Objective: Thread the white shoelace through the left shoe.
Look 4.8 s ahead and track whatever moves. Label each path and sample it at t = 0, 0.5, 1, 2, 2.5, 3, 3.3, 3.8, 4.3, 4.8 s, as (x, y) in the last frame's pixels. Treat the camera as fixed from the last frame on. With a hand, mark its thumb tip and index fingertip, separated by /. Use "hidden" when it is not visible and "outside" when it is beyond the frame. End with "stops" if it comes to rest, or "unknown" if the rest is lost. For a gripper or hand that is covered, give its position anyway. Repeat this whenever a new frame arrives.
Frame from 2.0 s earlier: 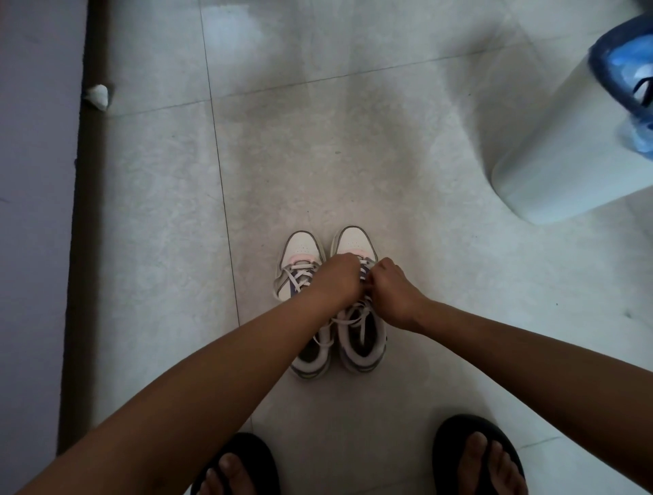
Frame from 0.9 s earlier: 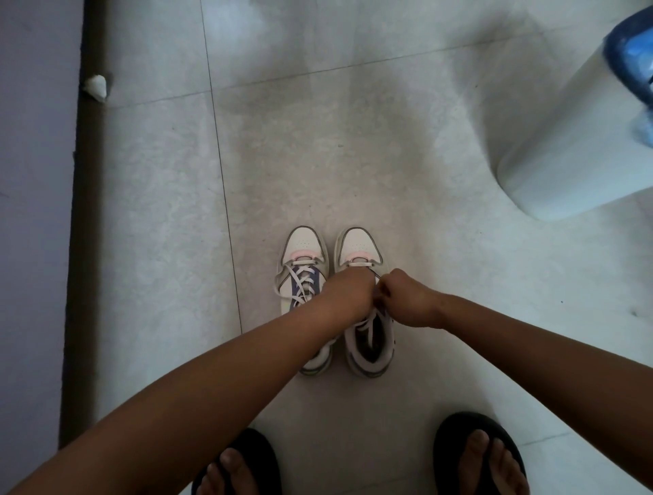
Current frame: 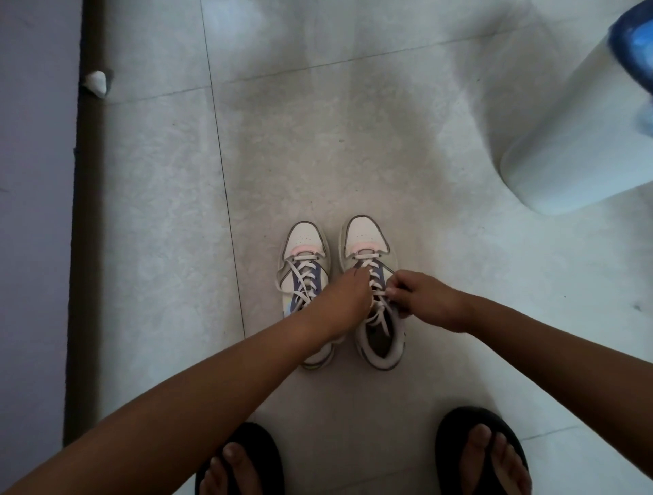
left hand: (369, 286)/(367, 280) (369, 308)/(364, 299) (369, 340)/(367, 337) (367, 295)/(373, 261) (368, 285)/(366, 258) (365, 278)/(360, 275) (358, 274)/(356, 276) (357, 273)/(352, 278) (355, 277)/(350, 279) (353, 281)/(346, 282)
right hand: (384, 288)/(386, 296) (388, 306)/(395, 305) (376, 303)/(385, 320) (373, 300)/(375, 319) (387, 280)/(389, 279) (380, 287)/(377, 276) (393, 277)/(382, 271) (366, 292)/(371, 295) (389, 291)/(368, 266) (409, 271)/(407, 276)

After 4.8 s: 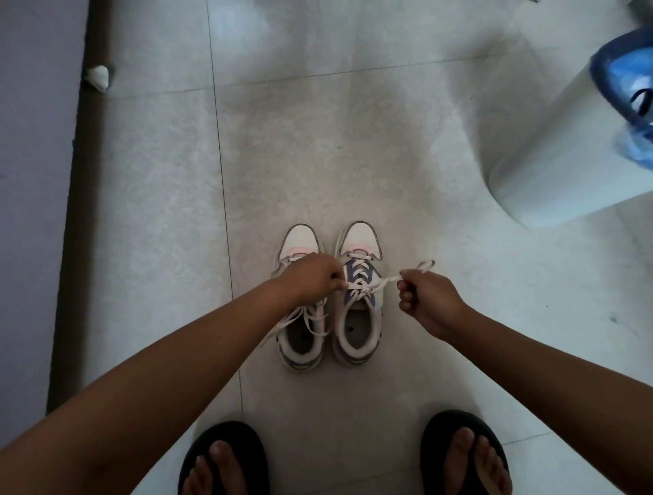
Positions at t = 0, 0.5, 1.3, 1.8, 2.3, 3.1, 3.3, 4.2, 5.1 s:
white and purple laced sneaker: (358, 293) (358, 295) (382, 289) stops
left hand: (346, 282)/(339, 284) (333, 283)/(331, 282) (300, 323)/(285, 285) (297, 261)/(293, 259) (289, 261)/(290, 259) (284, 296)/(281, 301) (289, 278)/(282, 288) (290, 275)/(294, 280) (285, 279)/(286, 280)
right hand: (401, 275)/(398, 280) (415, 297)/(410, 298) (381, 295)/(367, 279) (302, 261)/(308, 259) (304, 261)/(296, 253) (303, 283)/(305, 279) (297, 279)/(302, 278) (305, 286)/(300, 272) (304, 280)/(309, 276)

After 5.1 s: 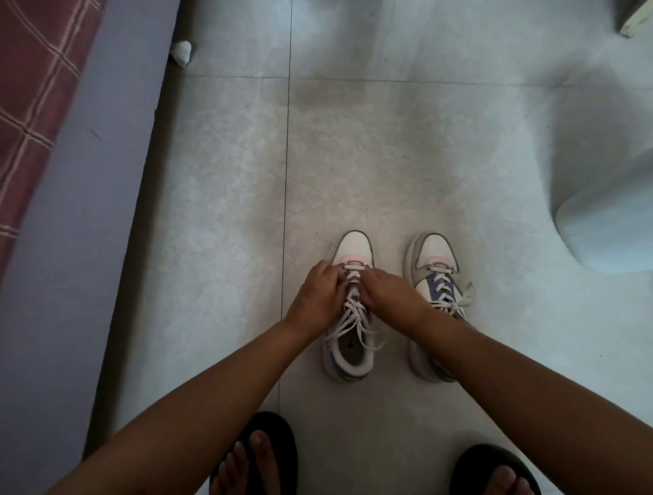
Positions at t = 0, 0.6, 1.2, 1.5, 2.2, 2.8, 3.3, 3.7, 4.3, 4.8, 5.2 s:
white and purple laced sneaker: (350, 306) (350, 309) (350, 308) (358, 313) (360, 316) (358, 314) (358, 312) (358, 313) (358, 310) (356, 314) (355, 306)
left hand: (343, 281)/(342, 282) (356, 290)/(349, 289) (356, 292)/(349, 296) (353, 297)/(351, 302) (372, 296)/(357, 313) (359, 292)/(352, 304) (353, 288)/(349, 296) (363, 325)/(355, 332) (359, 300)/(350, 313) (360, 299)/(348, 310) (355, 298)/(348, 303)
right hand: (360, 286)/(363, 281) (357, 291)/(368, 301) (361, 293)/(362, 298) (370, 295)/(373, 303) (369, 298)/(375, 314) (356, 293)/(369, 303) (369, 285)/(374, 294) (364, 315)/(371, 314) (369, 307)/(376, 313) (363, 302)/(372, 308) (369, 301)/(371, 309)

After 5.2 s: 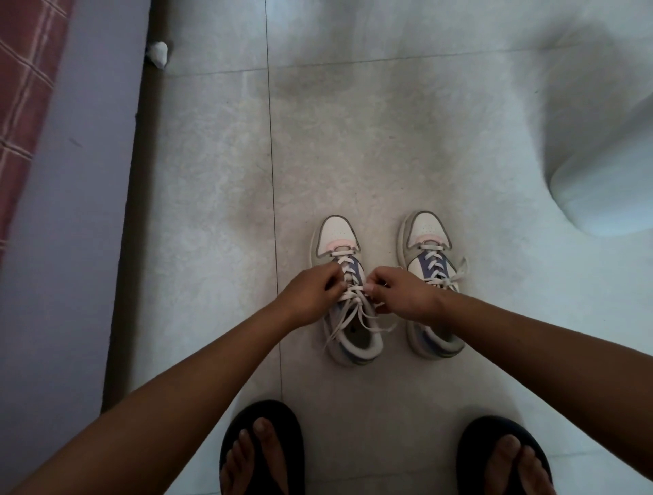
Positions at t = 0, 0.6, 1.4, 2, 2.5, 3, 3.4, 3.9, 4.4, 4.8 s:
left hand: (346, 281)/(340, 287) (348, 344)/(344, 340) (352, 301)/(350, 273) (352, 297)/(352, 293) (341, 287)/(339, 295) (331, 295)/(326, 305) (324, 301)/(321, 312) (334, 299)/(329, 317) (331, 290)/(327, 306) (351, 311)/(334, 284)
right hand: (360, 284)/(363, 292) (368, 295)/(372, 294) (357, 300)/(357, 283) (360, 317)/(363, 288) (372, 296)/(370, 293) (376, 290)/(386, 305) (377, 290)/(386, 307) (362, 295)/(369, 305) (367, 281)/(371, 293) (360, 312)/(363, 290)

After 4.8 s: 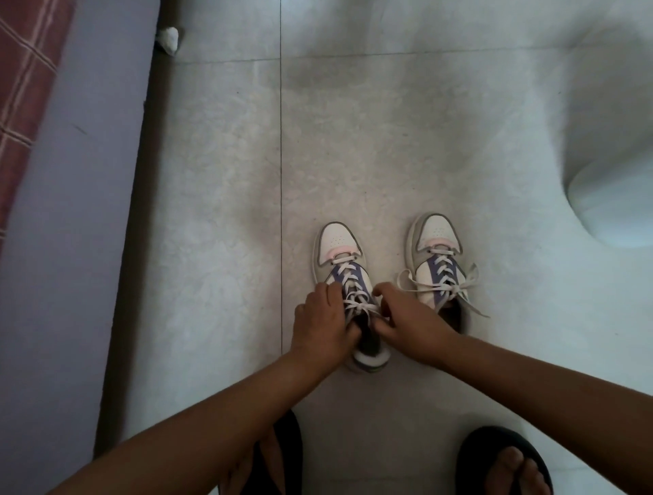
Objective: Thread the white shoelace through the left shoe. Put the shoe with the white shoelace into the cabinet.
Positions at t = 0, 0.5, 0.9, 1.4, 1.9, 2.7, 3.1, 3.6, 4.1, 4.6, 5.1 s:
white and purple laced sneaker: (350, 295) (359, 282) (351, 281) (365, 263) (375, 249) hidden hidden hidden hidden hidden hidden
white and purple laced sneaker: (440, 286) (440, 286) (438, 286) (414, 259) (424, 246) hidden hidden hidden hidden hidden hidden
left hand: (356, 313)/(340, 285) (334, 312)/(335, 284) (340, 336)/(336, 301) (372, 331)/(377, 308) (363, 300)/(365, 266) unknown
right hand: (366, 316)/(369, 293) (380, 315)/(374, 287) (432, 324)/(429, 303) (396, 339)/(391, 295) (385, 315)/(390, 284) unknown

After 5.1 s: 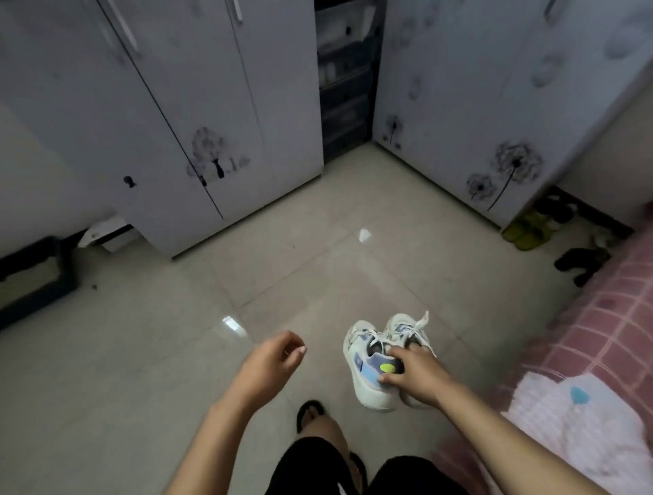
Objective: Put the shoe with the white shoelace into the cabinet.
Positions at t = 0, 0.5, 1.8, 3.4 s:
white and purple laced sneaker: (368, 364) (401, 238) (404, 74) hidden
white and purple laced sneaker: (409, 355) (432, 233) (419, 65) hidden
left hand: (305, 347)/(305, 352) (335, 180)/(336, 182) (380, 54)/(382, 54) unknown
right hand: (379, 376)/(386, 357) (400, 229)/(408, 227) (409, 73)/(409, 74) unknown

